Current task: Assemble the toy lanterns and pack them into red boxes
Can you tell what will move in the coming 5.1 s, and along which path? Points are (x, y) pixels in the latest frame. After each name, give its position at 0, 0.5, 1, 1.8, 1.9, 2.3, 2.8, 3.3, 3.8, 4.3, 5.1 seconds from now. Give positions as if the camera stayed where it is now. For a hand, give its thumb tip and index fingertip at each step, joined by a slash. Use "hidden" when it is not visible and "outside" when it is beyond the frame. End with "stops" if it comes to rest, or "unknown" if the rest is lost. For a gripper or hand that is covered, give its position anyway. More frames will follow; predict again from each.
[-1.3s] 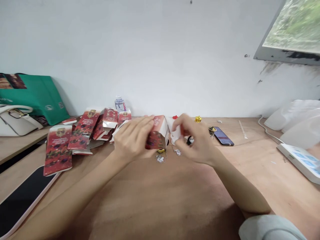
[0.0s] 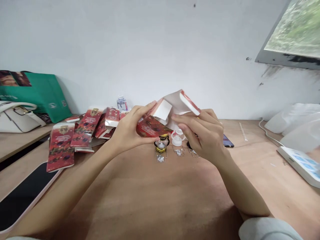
red cardboard box: (158, 120) (164, 122) (148, 115) (145, 113) (144, 113) (141, 113) (154, 121) (169, 123) (165, 139) (162, 141) (162, 143)
white toy lantern: hidden hidden (186, 107) (180, 168) (181, 169) (181, 172) stops
left hand: (159, 136)/(156, 103) (160, 136)/(163, 112) (146, 127)/(147, 103) (143, 131)/(130, 101) unknown
right hand: (179, 126)/(172, 126) (181, 121)/(178, 123) (209, 100)/(211, 102) (180, 164)/(186, 166) (184, 165)/(188, 166) (173, 134)/(173, 133) (165, 134)/(173, 118) (168, 139)/(184, 124) (165, 154)/(175, 148) (162, 154)/(170, 146) (163, 158)/(165, 144)

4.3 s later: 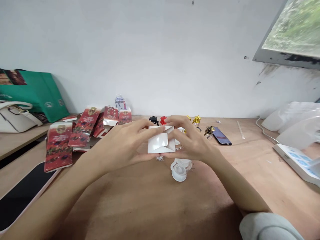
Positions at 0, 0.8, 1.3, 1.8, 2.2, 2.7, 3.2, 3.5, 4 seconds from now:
red cardboard box: (161, 139) (160, 141) (158, 136) (159, 137) (153, 142) (154, 133) (156, 133) (158, 139) (161, 138)
left hand: (162, 152)/(166, 132) (163, 167)/(156, 135) (160, 152)/(161, 138) (162, 155)/(160, 130) (145, 166)/(156, 139) (159, 151)/(158, 132) (160, 143)/(161, 119) (161, 150)/(164, 126) (163, 151)/(163, 128)
right hand: (161, 152)/(168, 144) (161, 156)/(164, 142) (160, 157)/(167, 128) (167, 151)/(171, 136) (171, 164)/(179, 150) (171, 135)/(164, 133) (169, 149)/(164, 132) (175, 143)/(166, 139) (172, 137)/(173, 137)

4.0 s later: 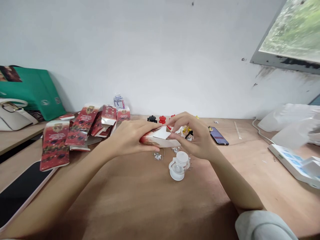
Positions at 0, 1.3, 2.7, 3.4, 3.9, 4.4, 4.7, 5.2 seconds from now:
red cardboard box: (160, 137) (146, 126) (167, 124) (137, 104) (139, 120) stops
white toy lantern: (179, 166) (179, 166) (179, 166) (179, 166) (178, 169) (171, 153) (166, 166) (148, 154)
metal wire handle: hidden hidden hidden hidden hidden (177, 162) (171, 175) (179, 159)
left hand: (161, 150)/(163, 127) (152, 116)/(141, 121) (163, 134)/(157, 137) (138, 104)/(131, 98) (133, 106)/(129, 102) (148, 176)/(150, 158) (164, 175)/(159, 164) (141, 152)/(145, 158)
right hand: (171, 136)/(172, 136) (154, 136)/(169, 115) (175, 112)/(174, 116) (181, 145)/(178, 140) (179, 168)/(177, 161) (175, 147)/(175, 146) (173, 165)/(172, 160) (179, 160)/(181, 160)

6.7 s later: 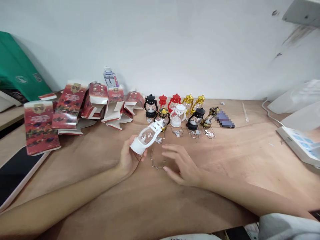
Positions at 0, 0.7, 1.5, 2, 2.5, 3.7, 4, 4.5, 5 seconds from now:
white toy lantern: (146, 137) (167, 153) (173, 141) (174, 141) (175, 141) (173, 142) (172, 144) (177, 136) (173, 143)
small white battery cover: hidden (165, 156) (169, 138) (172, 139) (174, 140) (168, 143) (168, 145) (172, 138) (164, 147)
left hand: (138, 137)/(141, 141) (162, 163)/(162, 155) (164, 135)/(165, 139) (159, 152)/(159, 156) unknown
right hand: (167, 168)/(162, 156) (174, 139)/(170, 146) (176, 135)/(172, 137) unknown

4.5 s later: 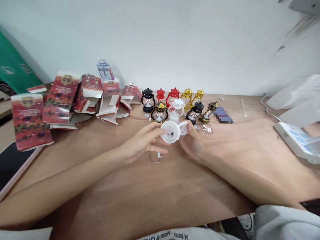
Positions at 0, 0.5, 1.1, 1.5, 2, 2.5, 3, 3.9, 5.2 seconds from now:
white toy lantern: (174, 131) (170, 138) (170, 136) (174, 130) (175, 132) (175, 148) (167, 142) (165, 141) (165, 138)
small white battery cover: (169, 133) (161, 142) (155, 143) (153, 143) (153, 151) (154, 159) stops
left hand: (171, 134)/(168, 129) (165, 138)/(169, 133) (156, 139)/(167, 133) (160, 140)/(163, 139) (166, 144)/(170, 124) (172, 158)/(180, 137) (165, 150)/(174, 131) (165, 151)/(173, 136) (165, 144)/(172, 127)
right hand: (188, 124)/(184, 126) (183, 132)/(182, 130) (182, 129)/(181, 129) (186, 124)/(185, 127) (181, 126)/(177, 128) (181, 130)/(176, 128) (180, 142)/(178, 144) (179, 140)/(178, 145) (182, 131)/(184, 134)

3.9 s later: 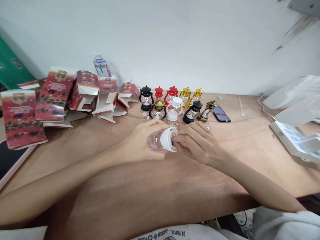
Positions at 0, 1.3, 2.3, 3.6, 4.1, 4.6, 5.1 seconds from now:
white toy lantern: (163, 140) (163, 136) (148, 110) (148, 132) (142, 131) (139, 139) (140, 124)
metal wire handle: (153, 156) (153, 156) (153, 156) (162, 160) (162, 161) (155, 164) (155, 163)
left hand: (163, 150)/(172, 134) (163, 143)/(170, 126) (148, 119)/(156, 105) (143, 134)/(153, 126) (134, 135)/(145, 126) (130, 142)/(138, 138) (149, 137)/(151, 142)
right hand: (178, 139)/(176, 144) (180, 129)/(182, 133) (167, 145)/(162, 150) (160, 152)/(157, 154) (165, 144)/(164, 148) (153, 171)/(154, 149) (161, 156)/(167, 146)

